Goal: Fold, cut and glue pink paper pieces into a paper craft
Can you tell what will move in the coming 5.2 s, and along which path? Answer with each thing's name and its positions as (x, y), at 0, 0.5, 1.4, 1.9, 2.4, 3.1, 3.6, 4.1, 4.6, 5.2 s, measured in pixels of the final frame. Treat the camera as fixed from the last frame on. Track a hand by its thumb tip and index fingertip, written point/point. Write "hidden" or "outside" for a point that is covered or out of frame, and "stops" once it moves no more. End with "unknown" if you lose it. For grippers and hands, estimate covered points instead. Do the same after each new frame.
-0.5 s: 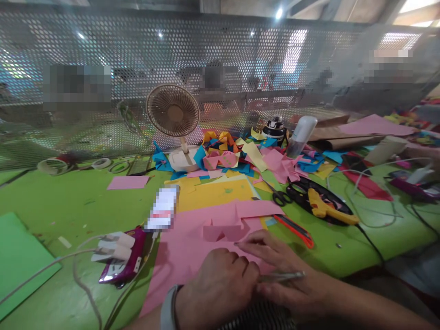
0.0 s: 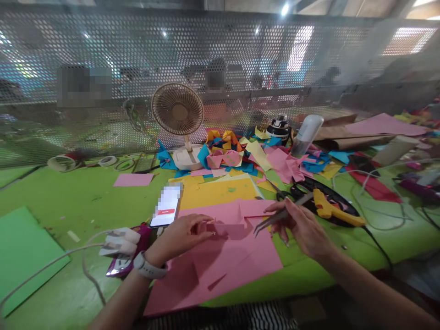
metal tweezers: (276, 217) (258, 193) (265, 223) stops
yellow hot glue gun: (331, 210) (331, 210) (322, 203) (327, 208) (342, 195) (239, 230) (237, 238) stops
folded pink paper craft: (230, 226) (227, 225) (229, 223) (228, 225) (228, 224) (218, 228) (214, 234) stops
left hand: (212, 232)/(212, 221) (217, 232)/(211, 238) (218, 235)/(213, 237) (215, 240)/(214, 231) (214, 234)/(211, 237) (212, 246)/(212, 231) (213, 243)/(212, 236) (208, 233)/(212, 230) stops
right hand: (286, 204)/(268, 213) (252, 195)/(246, 192) (324, 209)/(313, 194) (339, 215)/(338, 204) (327, 199)/(324, 200) (240, 245)/(236, 238) (237, 253)/(237, 248) unknown

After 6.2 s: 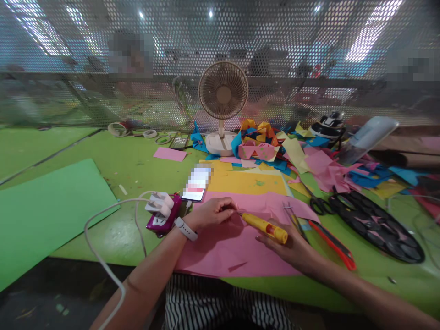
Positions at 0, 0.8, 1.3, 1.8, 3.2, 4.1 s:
metal tweezers: (294, 218) (294, 218) (294, 218) (294, 218) (340, 199) (292, 180)
yellow hot glue gun: (265, 227) (265, 229) (263, 231) (346, 213) hidden (362, 227)
folded pink paper craft: (241, 216) (241, 216) (240, 218) (251, 212) stops
left hand: (237, 213)/(240, 215) (237, 213)/(240, 215) (235, 214)/(239, 214) (232, 213)/(238, 210) (232, 214)/(237, 209) (228, 216)/(238, 210)
right hand: (261, 238)/(257, 232) (260, 239)/(264, 239) (260, 241)/(265, 241) (331, 224)/(338, 220) (339, 199)/(335, 195) (283, 179)/(276, 185)

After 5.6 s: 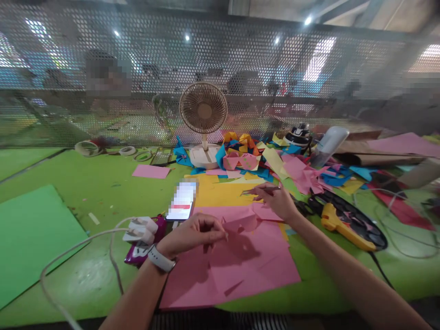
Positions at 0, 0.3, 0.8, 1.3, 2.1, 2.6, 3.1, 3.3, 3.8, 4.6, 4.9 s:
metal tweezers: (263, 191) (259, 192) (257, 192) (258, 192) (253, 213) (255, 206) (256, 206) (256, 205) (256, 205) (271, 204) (277, 212)
folded pink paper craft: (240, 222) (240, 222) (240, 222) (240, 222) (240, 222) (240, 222) (240, 222) (240, 222) (240, 222) (246, 235) (256, 242)
left hand: (226, 237)/(225, 242) (222, 215)/(222, 219) (222, 214)/(222, 220) (220, 211)/(221, 215) (223, 213)/(227, 218) (225, 213)/(227, 219) (228, 217)/(229, 222) (229, 217)/(230, 222) (229, 220)/(231, 225) (231, 245)/(230, 234) (239, 244)/(233, 238)
right hand: (256, 188)/(254, 191) (253, 190)/(251, 192) (252, 191)/(250, 194) (253, 189)/(251, 193) (248, 216)/(244, 214) (255, 204)/(252, 207) (256, 202)/(254, 205) (256, 202)/(254, 205) (255, 200)/(253, 201) (271, 197)/(264, 192) (278, 205)/(270, 198)

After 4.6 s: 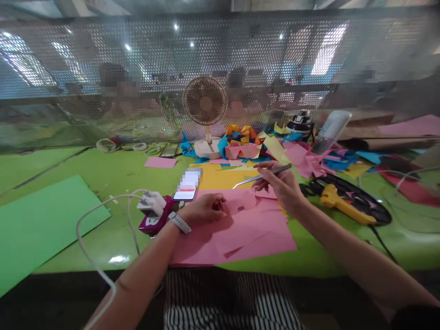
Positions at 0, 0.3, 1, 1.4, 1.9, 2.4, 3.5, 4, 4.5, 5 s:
metal tweezers: (262, 176) (266, 181) (271, 192) (269, 193) (269, 193) (270, 193) (276, 183) (283, 173) (264, 198) (261, 195)
yellow hot glue gun: (341, 204) (341, 204) (341, 204) (341, 204) (341, 204) (341, 204) (341, 204) (341, 204) (341, 204) (335, 198)
folded pink paper craft: (239, 202) (245, 202) (250, 208) (250, 208) (250, 207) (253, 207) (254, 208) (252, 204) (247, 208) (250, 212)
left hand: (228, 216)/(228, 209) (234, 211)/(230, 209) (247, 219)/(242, 213) (247, 218)/(242, 213) (247, 217)/(241, 213) (244, 207)/(241, 209) (246, 204)/(239, 212) (239, 197)/(230, 206) (235, 190)/(228, 207) (236, 225)/(237, 206)
right hand: (261, 168)/(256, 166) (267, 174)/(262, 171) (268, 185)/(265, 183) (268, 186)/(264, 184) (268, 186)/(265, 184) (268, 186)/(265, 184) (280, 177)/(276, 178) (276, 174)/(272, 173) (275, 203)/(258, 196) (343, 208)/(336, 197)

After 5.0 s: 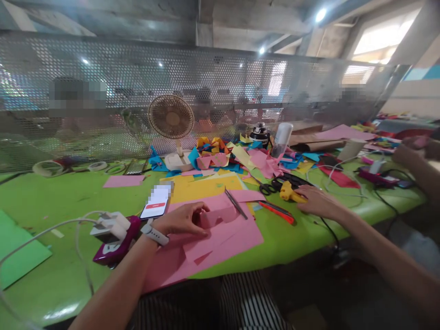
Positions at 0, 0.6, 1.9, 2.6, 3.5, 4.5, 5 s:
yellow hot glue gun: (291, 193) (285, 181) (229, 212) (228, 212) (227, 213) (226, 212) (248, 208)
folded pink paper craft: (219, 217) (218, 217) (209, 218) (209, 217) (209, 217) (208, 217) (216, 214)
left hand: (208, 233)/(210, 216) (207, 231)/(203, 223) stops
right hand: (298, 201)/(293, 193) (283, 191)/(279, 187) (229, 227)/(226, 220) (227, 224)/(228, 222) (226, 224)/(225, 221) (226, 225)/(225, 222) (249, 218)/(250, 210)

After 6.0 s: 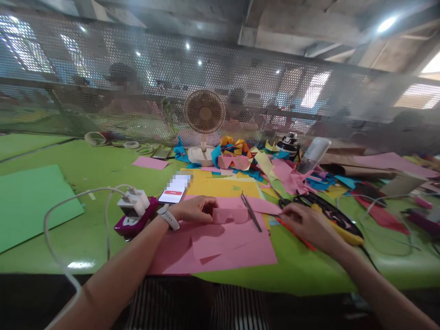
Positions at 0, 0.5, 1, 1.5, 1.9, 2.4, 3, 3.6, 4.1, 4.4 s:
metal tweezers: (251, 212) (255, 207) (267, 201) (257, 181) (251, 182) (248, 183) (247, 184) (242, 186) stops
left hand: (211, 223)/(218, 216) (210, 223)/(218, 217) (210, 222)/(217, 218) (210, 223)/(217, 217) (212, 223)/(218, 217) (212, 223)/(219, 217) (216, 221)/(219, 214) (215, 189)/(220, 198) (218, 191)/(219, 200) (218, 192)/(219, 199)
right hand: (284, 216)/(285, 217) (262, 216)/(249, 205) (271, 201)/(261, 201) (258, 176)/(256, 179) (242, 184)/(241, 185) (241, 183)/(239, 183) (240, 184)/(239, 185) (235, 188)/(232, 187) stops

